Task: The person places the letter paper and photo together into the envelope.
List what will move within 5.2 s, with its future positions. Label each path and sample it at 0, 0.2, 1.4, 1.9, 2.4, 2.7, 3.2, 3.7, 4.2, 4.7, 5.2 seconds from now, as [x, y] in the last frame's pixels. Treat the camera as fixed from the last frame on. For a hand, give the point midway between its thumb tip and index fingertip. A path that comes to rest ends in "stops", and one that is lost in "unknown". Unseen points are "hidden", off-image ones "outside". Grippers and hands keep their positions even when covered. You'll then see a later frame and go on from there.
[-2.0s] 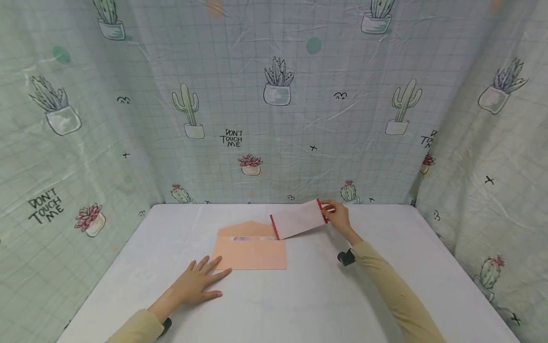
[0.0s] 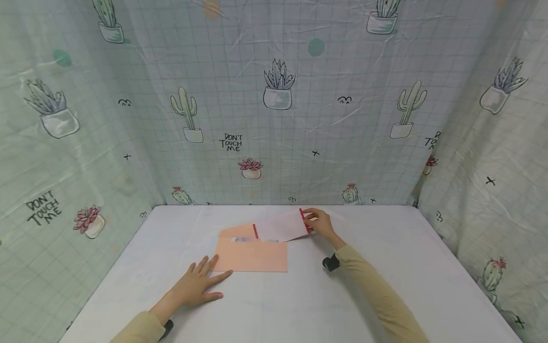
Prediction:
white letter paper with red edges: [282, 228] [277, 230] [258, 236] [255, 236] [255, 239] [254, 239] [254, 241] stops
right hand: [302, 217] [297, 218] [278, 225] [276, 225] [275, 226] [274, 227] [274, 230] [275, 233] [275, 234] [265, 238] [255, 241]

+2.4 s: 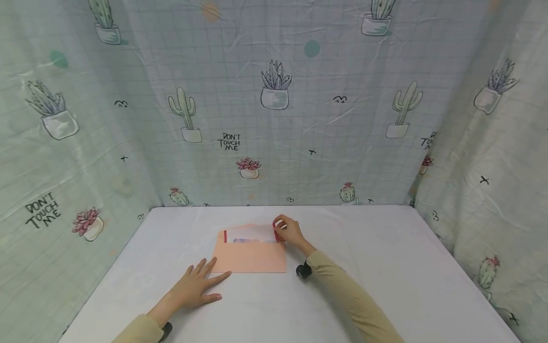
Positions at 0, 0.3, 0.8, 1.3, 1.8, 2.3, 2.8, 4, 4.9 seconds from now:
right hand: [272, 226] [271, 227] [270, 231] [271, 233] [271, 234] [261, 238] [251, 241] [250, 248] [268, 246]

